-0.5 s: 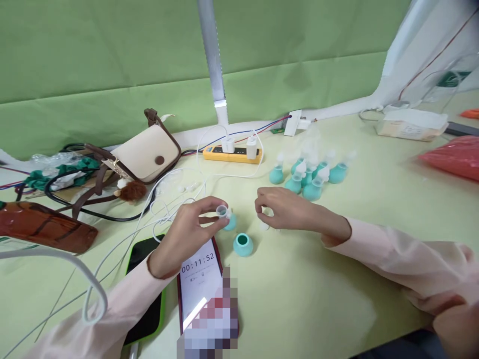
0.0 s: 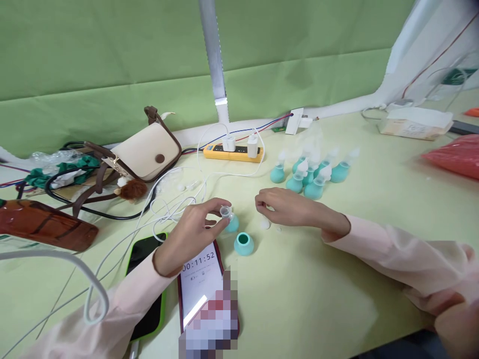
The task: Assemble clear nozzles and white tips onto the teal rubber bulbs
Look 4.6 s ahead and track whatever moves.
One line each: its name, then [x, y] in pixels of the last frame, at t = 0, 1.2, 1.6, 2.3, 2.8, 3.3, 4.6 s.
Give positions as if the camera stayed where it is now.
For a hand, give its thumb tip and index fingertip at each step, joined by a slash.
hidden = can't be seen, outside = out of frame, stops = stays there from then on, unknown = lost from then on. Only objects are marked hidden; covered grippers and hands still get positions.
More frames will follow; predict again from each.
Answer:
teal rubber bulb: [231, 223] [266, 267] [275, 290] [261, 237] [253, 205] stops
clear plastic nozzle: [226, 211] [229, 260] [238, 292] [230, 232] [228, 218] hidden [227, 225]
teal rubber bulb with clear nozzle: [295, 183] [295, 183] [295, 183] [295, 183] [295, 183] [295, 183] [250, 312]
left hand: [232, 217]/[234, 211] [256, 266]/[227, 289] [238, 270]/[214, 311] [214, 226]/[234, 216] [216, 233]/[241, 221] [221, 230]/[245, 219] [274, 321]/[269, 289]
right hand: [262, 206]/[266, 215] [245, 289]/[276, 278] [256, 310]/[258, 291] [274, 247]/[256, 242] [254, 205]/[252, 199] [291, 167]/[290, 155] [273, 213]/[316, 222]

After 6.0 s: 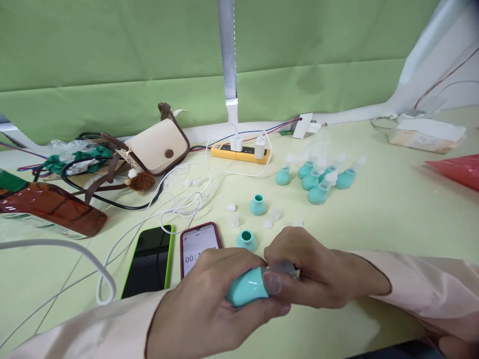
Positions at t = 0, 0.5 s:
left hand: [281, 300]/[268, 301] [295, 318]/[265, 316]

